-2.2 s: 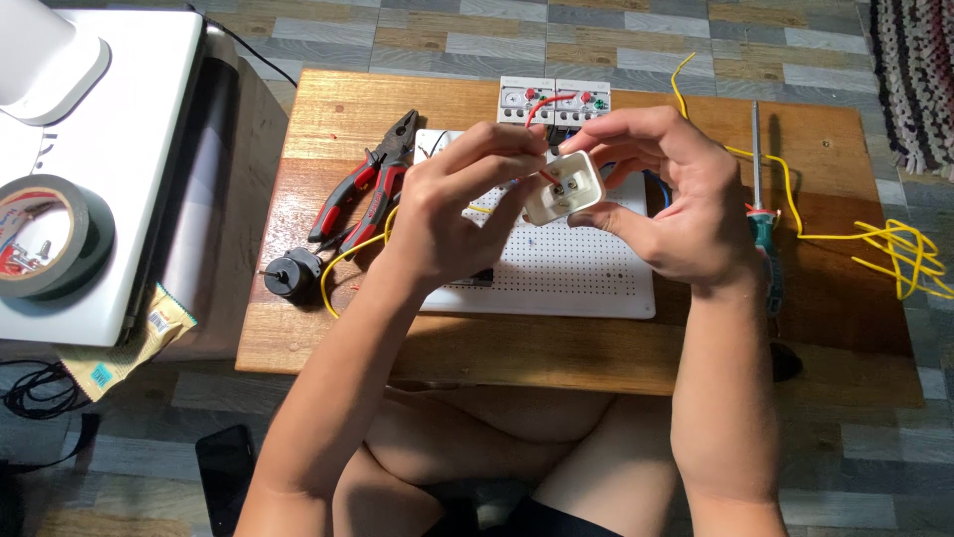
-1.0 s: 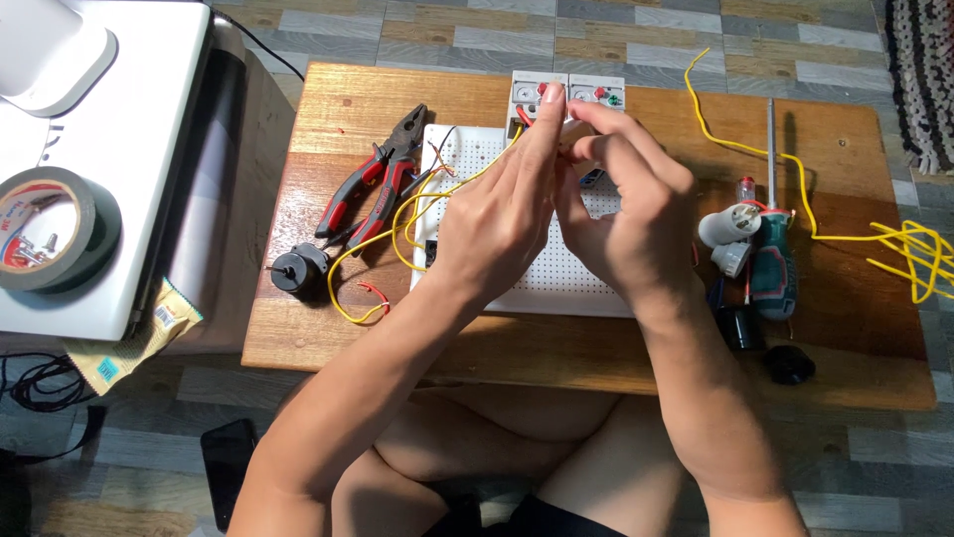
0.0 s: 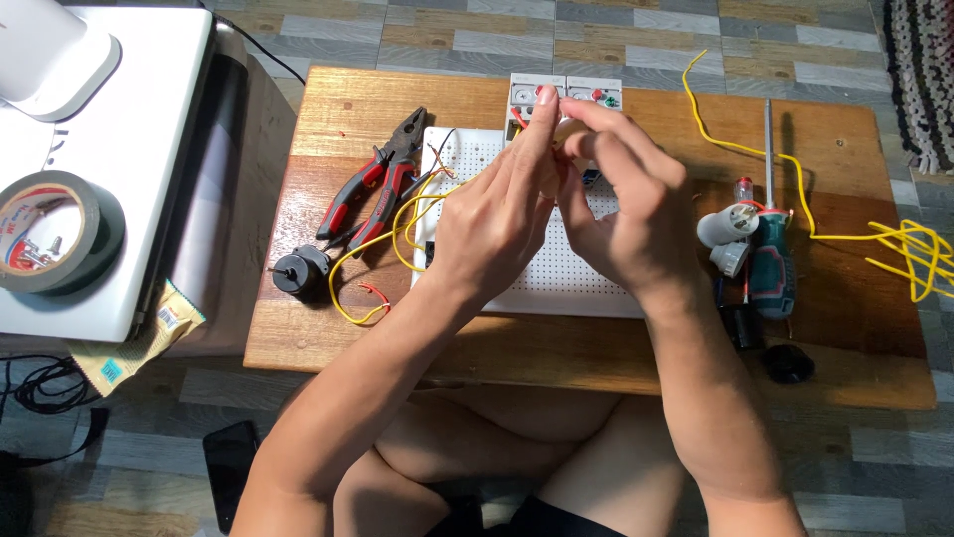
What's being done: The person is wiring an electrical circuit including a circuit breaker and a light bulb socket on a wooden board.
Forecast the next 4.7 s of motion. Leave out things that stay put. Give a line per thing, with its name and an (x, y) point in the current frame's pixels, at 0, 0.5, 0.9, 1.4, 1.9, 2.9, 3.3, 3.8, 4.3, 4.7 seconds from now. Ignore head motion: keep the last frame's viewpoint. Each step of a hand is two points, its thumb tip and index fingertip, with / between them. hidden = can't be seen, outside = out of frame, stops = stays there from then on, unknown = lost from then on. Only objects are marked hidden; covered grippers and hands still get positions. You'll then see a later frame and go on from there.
small white socket housing: (566, 136) (569, 136) (572, 138) (573, 136) (569, 135) (569, 138) (569, 140) (555, 154) (502, 120) (528, 146)
red socket lead wire: (517, 115) (519, 115) (523, 115) (525, 115) (521, 114) (522, 115) (522, 117) (515, 108) (470, 82) (509, 121)
left hand: (553, 169)/(538, 100) (552, 169)/(544, 101) (556, 171)/(547, 100) (553, 169)/(548, 101) (555, 166)/(540, 103) (557, 172)/(546, 104) (561, 170)/(546, 102) (552, 164)/(535, 95) (513, 149)/(451, 56) (526, 170)/(484, 72)
right hand: (566, 163)/(563, 128) (568, 161)/(571, 140) (565, 160)/(573, 144) (566, 154)/(571, 123) (558, 155)/(566, 107) (566, 167)/(571, 143) (573, 166)/(566, 132) (565, 152)/(581, 141) (803, 226)/(815, 228) (764, 272)/(804, 257)

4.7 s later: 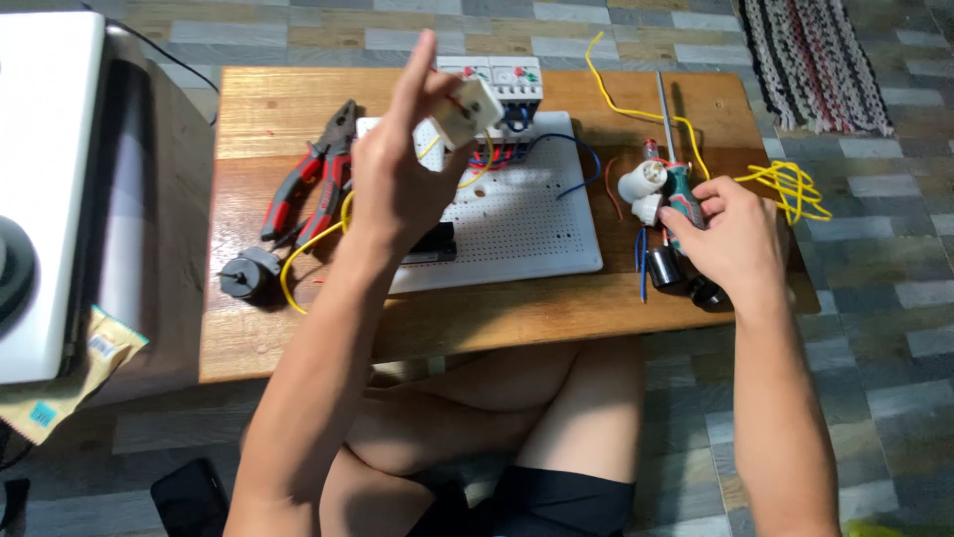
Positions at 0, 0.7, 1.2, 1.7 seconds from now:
small white socket housing: (467, 112) (498, 145) (507, 164) (509, 165)
green and red screwdriver: (677, 179) (758, 203) (732, 210) (727, 208)
red socket lead wire: (447, 90) (469, 93) (487, 103) (489, 103)
left hand: (465, 140)/(423, 38) (482, 146)/(494, 69) (502, 153)/(516, 81) (502, 156)/(517, 83)
right hand: (672, 217)/(699, 201) (827, 276)/(839, 197) (808, 278)/(812, 208) (801, 274)/(804, 203)

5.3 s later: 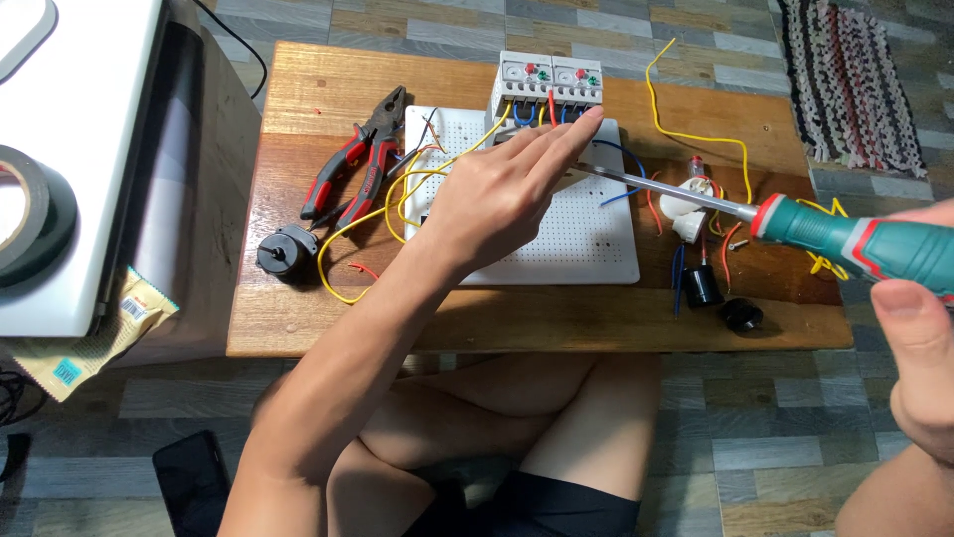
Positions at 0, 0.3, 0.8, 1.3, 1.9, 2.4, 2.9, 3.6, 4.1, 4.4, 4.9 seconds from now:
small white socket housing: (571, 175) (568, 174) (569, 174) (565, 174) (563, 174) (565, 173) (567, 175) (569, 160) (571, 172) (563, 153) (562, 169)
green and red screwdriver: (778, 219) (775, 218) (771, 226) (767, 226) (768, 223) (770, 217) (771, 219) (767, 223) (770, 226) (755, 224) (762, 230)
red socket lead wire: (552, 107) (549, 107) (551, 105) (546, 106) (546, 106) (547, 105) (549, 106) (540, 100) (551, 102) (531, 100) (547, 98)
left hand: (558, 164)/(592, 102) (557, 166)/(590, 105) (552, 167)/(590, 104) (548, 166)/(587, 103) (545, 167)/(585, 107) (553, 164)/(585, 110) (554, 164)/(587, 111) (555, 158)/(579, 107) (561, 164)/(588, 115) (545, 156)/(570, 105) (559, 159)/(586, 103)
right hand: (895, 271)/(890, 222) (879, 272)/(894, 214) (881, 287)/(910, 229) (881, 285)/(924, 233) (858, 281)/(916, 210) (869, 275)/(896, 220) (884, 265)/(863, 264) (838, 278)/(903, 224) (873, 269)/(869, 227) (818, 271)/(887, 214) (855, 306)/(908, 230)

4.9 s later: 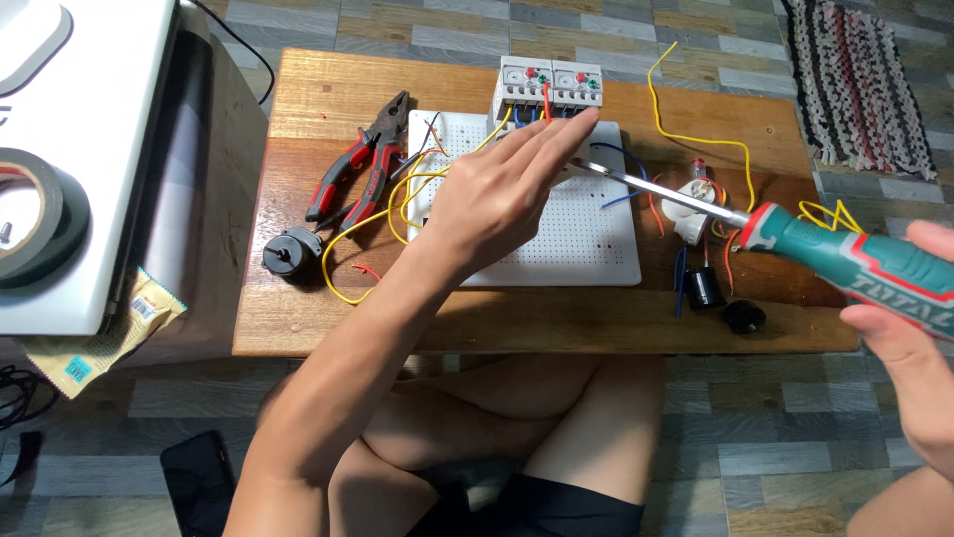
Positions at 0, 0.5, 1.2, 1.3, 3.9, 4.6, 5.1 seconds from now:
small white socket housing: (563, 172) (564, 179) hidden hidden hidden (582, 215) (582, 215)
green and red screwdriver: (769, 230) (760, 245) (764, 228) (763, 228) (874, 271) (630, 225) (597, 215)
red socket lead wire: (547, 101) (545, 110) (546, 103) (547, 105) (544, 172) (563, 165) (573, 172)
left hand: (561, 161)/(585, 105) (556, 167)/(585, 112) (555, 168)/(588, 112) (554, 171)/(588, 114) (551, 244)/(577, 208) (591, 200)/(598, 183) (579, 186)/(590, 178)
right hand: (867, 308)/(921, 229) (851, 313)/(908, 238) (882, 284)/(908, 232) (883, 282)/(908, 230) outside (619, 252)/(634, 254) (677, 241)/(668, 236)

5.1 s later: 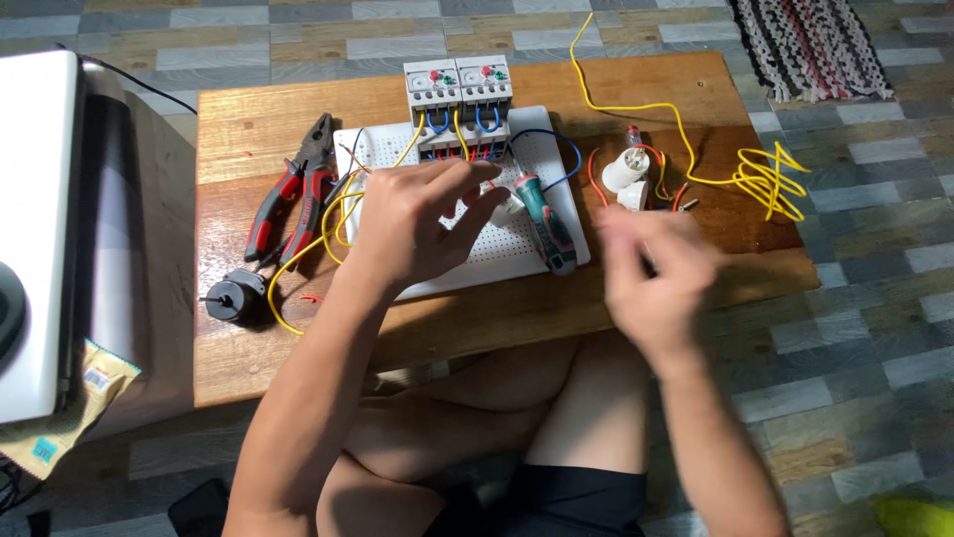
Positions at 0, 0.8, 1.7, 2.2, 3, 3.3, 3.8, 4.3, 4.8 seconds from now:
short red wire piece: (590, 175) (590, 175) (604, 135) (614, 107) (465, 147) (472, 140) (421, 162) stops
red socket lead wire: (484, 175) (483, 185) (478, 193) (473, 189) (471, 187) (482, 198) (476, 196) (472, 182) (472, 182)
left hand: (493, 187)/(501, 178) (483, 184)/(483, 184) (470, 178)/(483, 172) (459, 162)/(465, 160) (434, 152)/(451, 149) (445, 156)/(462, 156) (446, 165)/(440, 163) (446, 157)/(455, 163) (441, 157)/(455, 168)
right hand: (610, 221)/(598, 218) (640, 215)/(630, 162) (594, 175)/(590, 139) (631, 120)/(655, 64) (466, 141)/(461, 141) (475, 142)/(465, 132) (468, 156)/(466, 125) (468, 150)/(469, 163) (462, 150)/(454, 156)

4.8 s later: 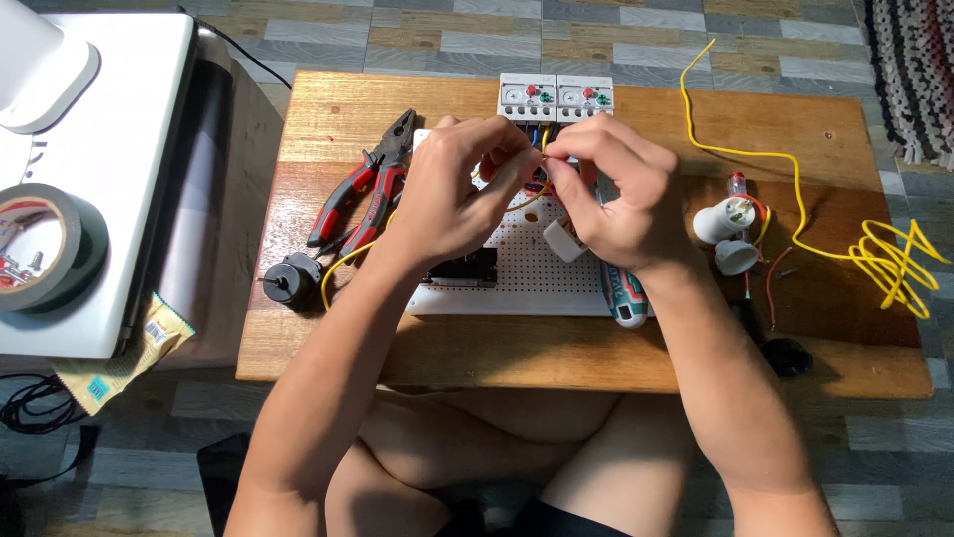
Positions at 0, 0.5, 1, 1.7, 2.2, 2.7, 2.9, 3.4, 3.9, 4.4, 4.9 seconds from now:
short red wire piece: (501, 157) (528, 155) (538, 157) (537, 161) (539, 162) (523, 175) (534, 163) (522, 170) (540, 170) (490, 135) (493, 157)
red socket lead wire: (550, 186) (556, 197) (556, 194) (556, 195) (561, 198) (562, 203) (558, 197) stops
left hand: (523, 154)/(535, 169) (528, 157)/(539, 165) (529, 157)/(539, 170) (529, 163)/(537, 182) (533, 169)/(535, 178) (538, 181)/(538, 182) (534, 164)/(537, 176) (541, 179)/(536, 181) (536, 188)/(538, 198) (520, 142)/(508, 127) (519, 172)/(527, 160)
right hand: (547, 151)/(537, 156) (553, 147)/(546, 151) (552, 147)/(533, 124) (553, 150)/(544, 163) (552, 155)/(550, 167) (563, 172)/(557, 189) (560, 159)/(554, 159) (565, 158)/(563, 181) (574, 149)/(563, 160) (560, 163)/(559, 145) (564, 164)/(563, 165)

